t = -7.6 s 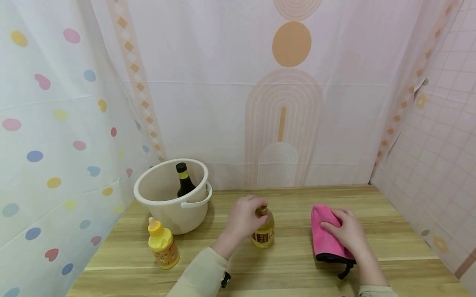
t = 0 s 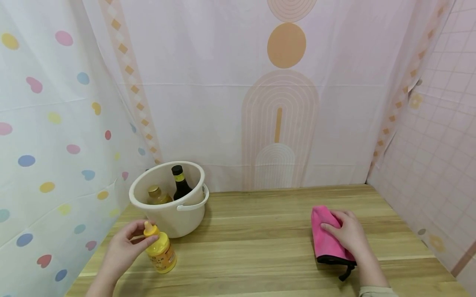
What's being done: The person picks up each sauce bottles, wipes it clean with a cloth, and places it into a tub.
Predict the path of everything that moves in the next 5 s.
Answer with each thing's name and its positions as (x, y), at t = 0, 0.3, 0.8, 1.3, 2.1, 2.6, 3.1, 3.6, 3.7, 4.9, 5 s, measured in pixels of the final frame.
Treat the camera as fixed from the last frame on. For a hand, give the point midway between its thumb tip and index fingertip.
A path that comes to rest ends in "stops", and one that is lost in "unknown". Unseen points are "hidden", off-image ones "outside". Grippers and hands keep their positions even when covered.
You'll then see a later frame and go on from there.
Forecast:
yellow squeeze bottle: (160, 249) (160, 249) (177, 246) (215, 239) (251, 232) (258, 234) stops
pink cloth with black trim: hidden (327, 238) (327, 239) (328, 238) (327, 238) (327, 238) (326, 238) (320, 235) (318, 235) (277, 234) (277, 235)
left hand: (147, 227) (148, 228) (165, 225) (204, 220) (243, 215) (252, 216) stops

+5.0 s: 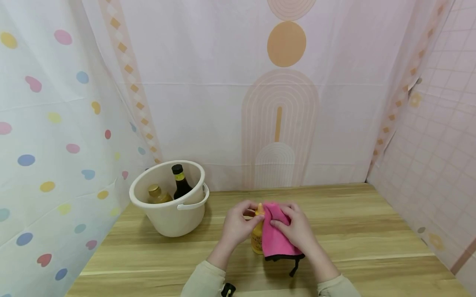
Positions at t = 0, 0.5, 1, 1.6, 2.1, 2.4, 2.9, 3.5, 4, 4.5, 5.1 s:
pink cloth with black trim: (277, 234) (281, 241) (283, 245) (285, 254) (291, 229) (282, 220) (276, 229) (280, 239) (282, 244) (284, 251) (285, 253)
right hand: (261, 213) (264, 220) (264, 225) (265, 234) (273, 206) (266, 198) (261, 207) (262, 218) (264, 223) (263, 230) (264, 233)

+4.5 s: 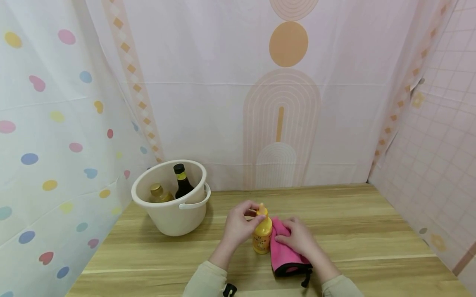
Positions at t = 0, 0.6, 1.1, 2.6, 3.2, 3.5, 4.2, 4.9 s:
pink cloth with black trim: (285, 251) (286, 253) (290, 245) (282, 222) (280, 235) (282, 239) (284, 250) (292, 230)
right hand: (264, 229) (265, 233) (272, 222) (266, 201) (262, 216) (263, 219) (262, 231) (275, 209)

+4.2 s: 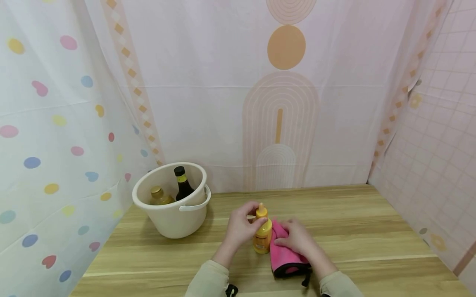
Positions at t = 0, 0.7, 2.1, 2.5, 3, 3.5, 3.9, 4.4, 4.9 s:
pink cloth with black trim: (285, 252) (293, 231) (280, 240) (281, 242) (283, 247) (285, 256) (288, 256) (294, 251) hidden
right hand: (263, 233) (275, 210) (262, 220) (263, 221) (265, 227) (264, 236) (269, 234) (274, 229) unknown

